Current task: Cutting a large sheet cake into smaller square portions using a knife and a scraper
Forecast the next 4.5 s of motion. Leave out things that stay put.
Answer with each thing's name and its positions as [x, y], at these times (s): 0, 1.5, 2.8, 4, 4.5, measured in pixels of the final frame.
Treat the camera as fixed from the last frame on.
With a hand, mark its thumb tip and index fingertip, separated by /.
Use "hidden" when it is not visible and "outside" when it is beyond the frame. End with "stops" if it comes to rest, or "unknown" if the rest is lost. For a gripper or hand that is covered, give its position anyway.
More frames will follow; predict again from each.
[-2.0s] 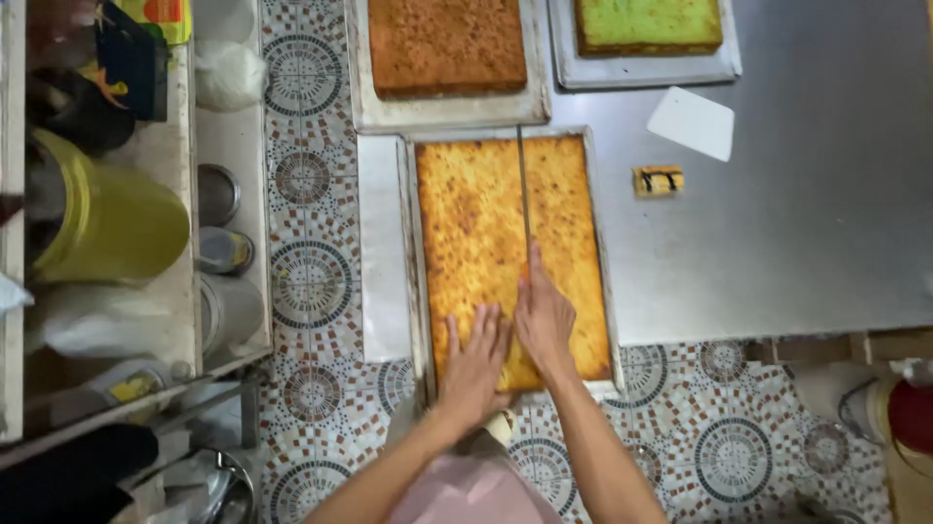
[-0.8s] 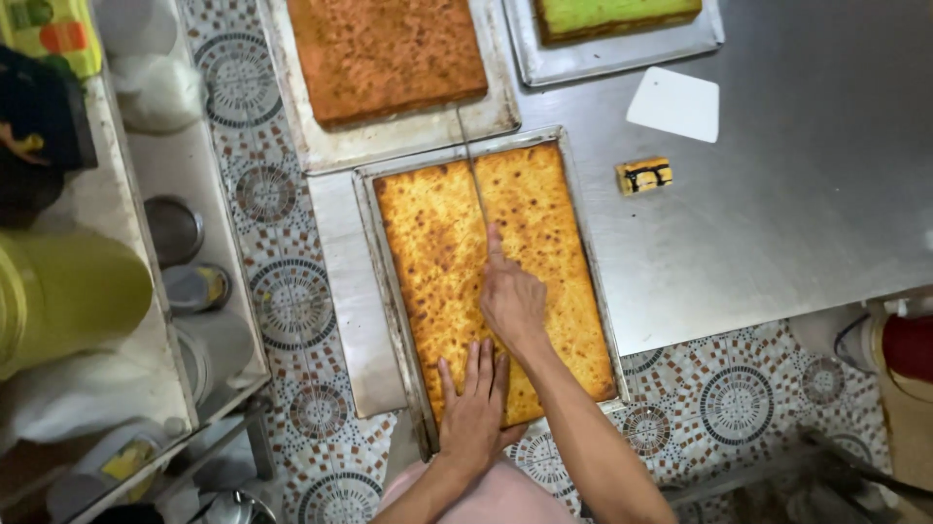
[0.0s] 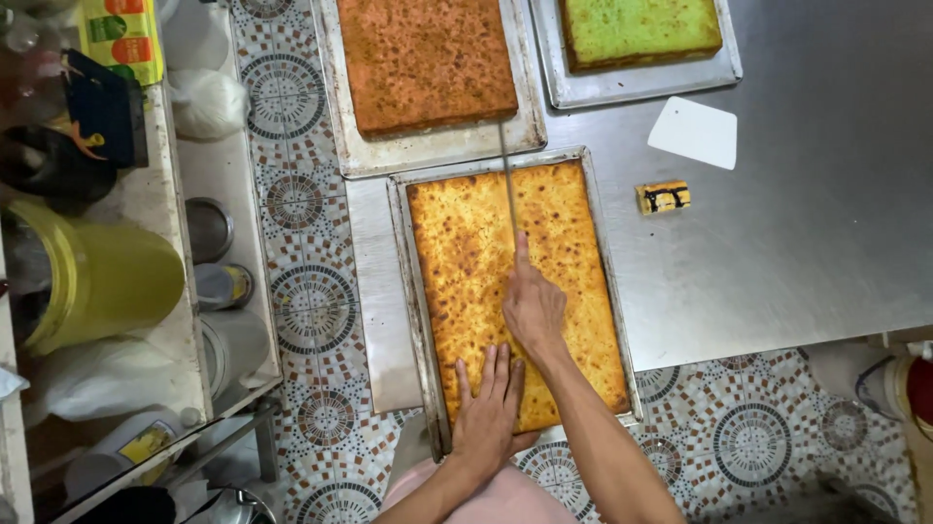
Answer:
long knife with orange handle: [515, 221] [550, 231] [507, 233] [510, 230] [508, 238]
right hand: [513, 273]/[528, 234] [556, 277]/[558, 235] [509, 283]/[517, 243] [513, 281]/[520, 241] [512, 293]/[518, 242]

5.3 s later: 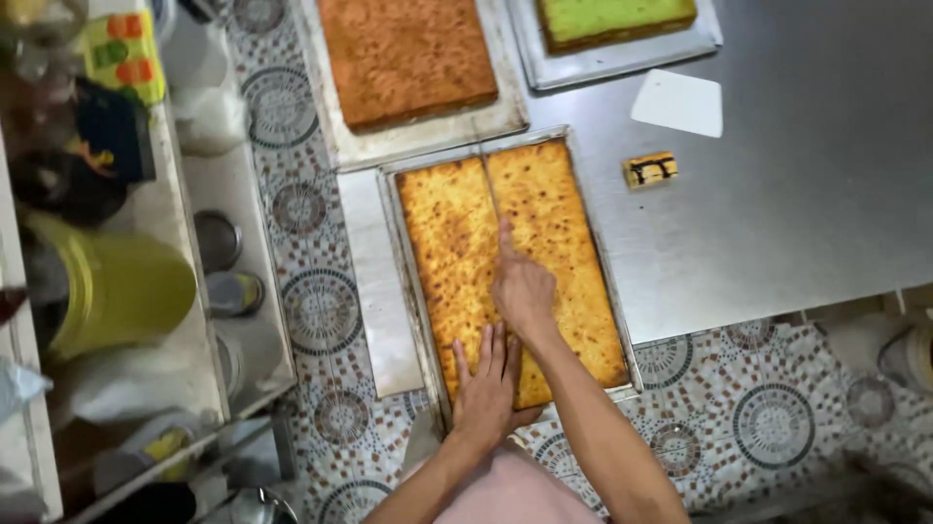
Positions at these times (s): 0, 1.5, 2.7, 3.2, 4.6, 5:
long knife with orange handle: [497, 218] [508, 258] [523, 317] [528, 347] [557, 448] [558, 457]
left hand: [542, 409]/[516, 336] [540, 416]/[517, 346] [536, 421]/[518, 349] [499, 413]/[520, 353] [541, 421]/[520, 350] [541, 420]/[522, 352]
right hand: [507, 271]/[506, 220] [516, 318]/[514, 272] [532, 376]/[530, 328] [534, 407]/[533, 359] [575, 513]/[570, 464] outside/[567, 473]

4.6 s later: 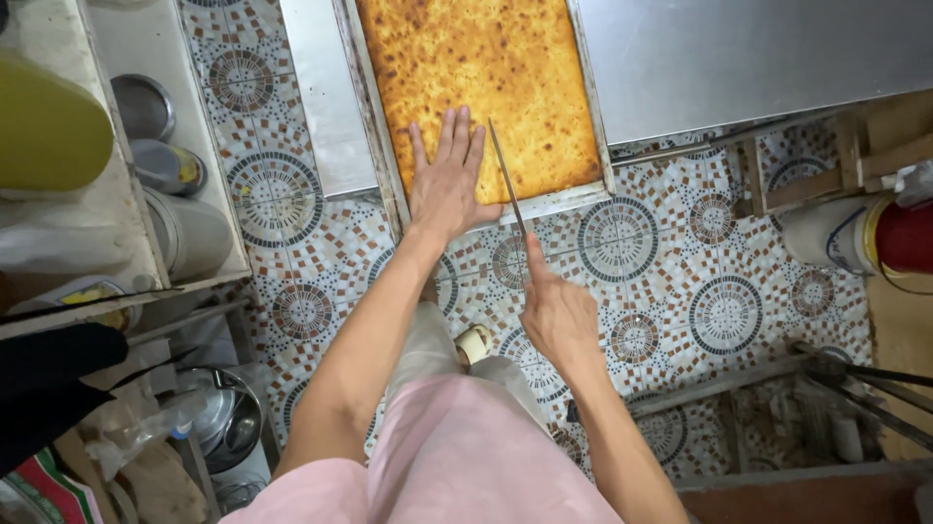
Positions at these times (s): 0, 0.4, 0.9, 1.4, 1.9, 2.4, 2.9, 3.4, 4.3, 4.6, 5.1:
long knife with orange handle: [520, 221] [521, 234] [521, 276] outside outside outside [474, 41] [493, 128] [522, 262] [551, 305] outside
left hand: [505, 211]/[483, 129] [504, 210]/[485, 130] [507, 214]/[480, 122] [509, 198]/[472, 99] [502, 202]/[473, 112] [499, 201]/[476, 120] [497, 206]/[474, 120] [498, 200]/[474, 114] [498, 209]/[508, 133] [500, 207]/[506, 129] [453, 225]/[418, 109]
right hand: [538, 283]/[534, 240] [533, 301]/[530, 251] [531, 344]/[536, 303] [469, 42]/outside [473, 41]/outside [473, 67]/[470, 4] [479, 104]/[482, 45] [499, 187]/[501, 141] [531, 326]/[532, 277] [557, 373]/[567, 326] [407, 23]/outside

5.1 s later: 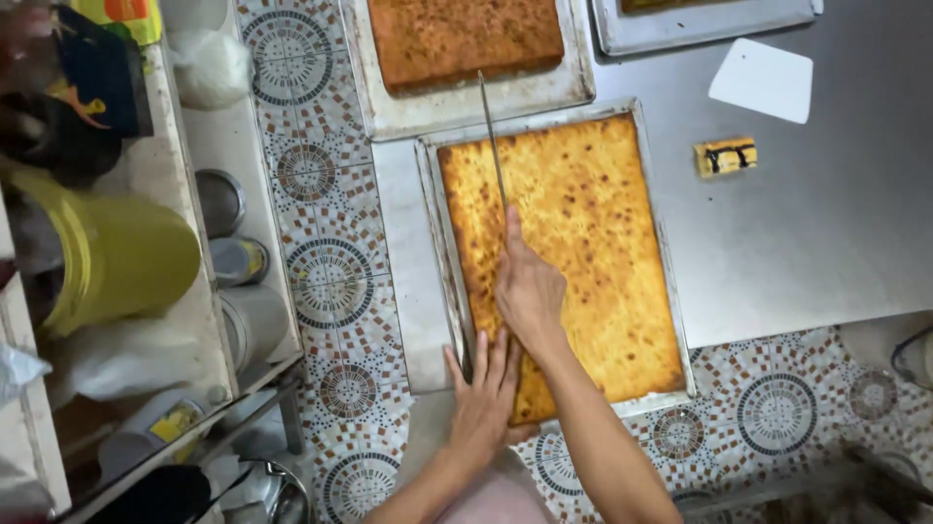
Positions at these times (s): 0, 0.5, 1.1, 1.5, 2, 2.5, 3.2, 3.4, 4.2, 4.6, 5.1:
long knife with orange handle: [500, 186] [498, 179] [501, 186] [509, 220] [515, 263] [527, 315] [541, 378] [546, 397] [558, 465] [553, 464] [649, 341]
left hand: [537, 432]/[516, 342] [533, 426]/[513, 346] [540, 424]/[507, 343] [549, 422]/[506, 346] [540, 423]/[509, 348] [553, 428]/[509, 349] [533, 424]/[512, 356] [538, 426]/[511, 359] [541, 414]/[506, 355] [538, 417]/[508, 361] [579, 442]/[538, 373]
right hand: [508, 255]/[515, 210] [508, 244]/[513, 200] [510, 250]/[517, 205] [517, 288]/[522, 242] [524, 335]/[524, 282] [534, 385]/[536, 335] [551, 448]/[552, 395] [558, 470]/[558, 419] outside/[575, 490] outside/[566, 498] [639, 406]/[655, 372]

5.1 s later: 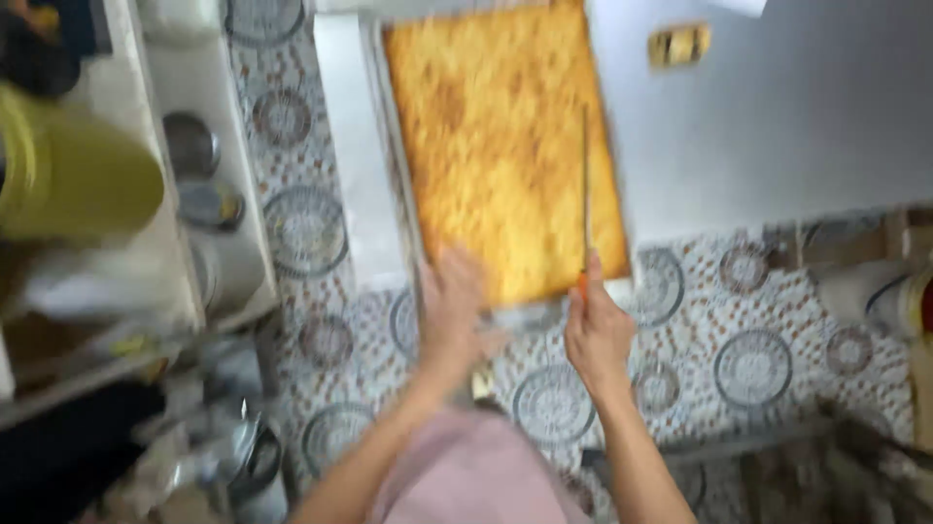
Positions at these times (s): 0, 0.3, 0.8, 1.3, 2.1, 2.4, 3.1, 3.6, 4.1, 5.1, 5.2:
long knife with orange handle: [588, 226] [558, 46] [541, 33] [543, 35] [547, 54] [556, 93] [567, 156] [579, 207] [585, 245] [607, 342] [607, 343]
left hand: [519, 332]/[476, 257] [583, 301]/[572, 215] [582, 275]/[573, 219] [581, 270]/[573, 219] [576, 287]/[557, 208] [577, 289]/[557, 216] [575, 288]/[555, 213] [578, 290]/[560, 216] stops
right hand: [578, 293]/[593, 256] [560, 111]/[572, 64] [546, 103]/[558, 51] [547, 107]/[559, 54] [552, 127]/[554, 73] [561, 166]/[562, 113] [576, 226]/[579, 174] [591, 272]/[595, 227] [598, 315]/[600, 270] [626, 419]/[628, 371] [625, 414]/[626, 371]

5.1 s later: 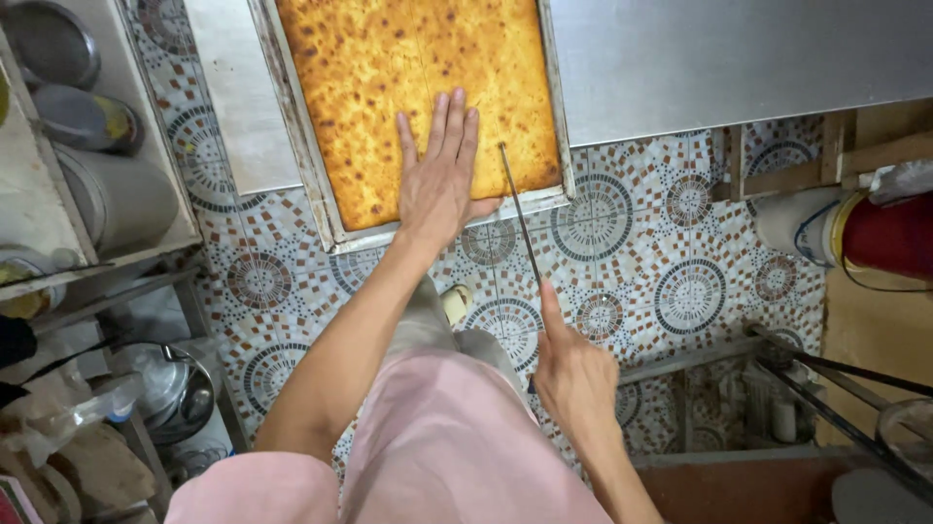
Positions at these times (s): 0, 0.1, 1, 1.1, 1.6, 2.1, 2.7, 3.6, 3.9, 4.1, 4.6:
long knife with orange handle: [531, 255] [531, 256] outside outside outside stops
white plastic scraper: outside outside outside outside outside outside outside outside outside outside [506, 16]
left hand: [501, 207]/[473, 107] [503, 205]/[474, 107] [490, 193]/[462, 74] [482, 191]/[457, 62] [475, 212]/[462, 79] [479, 210]/[462, 73] [470, 197]/[449, 86] [470, 192]/[445, 81] [471, 195]/[453, 89] [471, 192]/[456, 90] [456, 188]/[454, 98]
right hand: [547, 334]/[551, 284] [546, 329]/[548, 285] outside outside outside outside outside outside outside outside outside

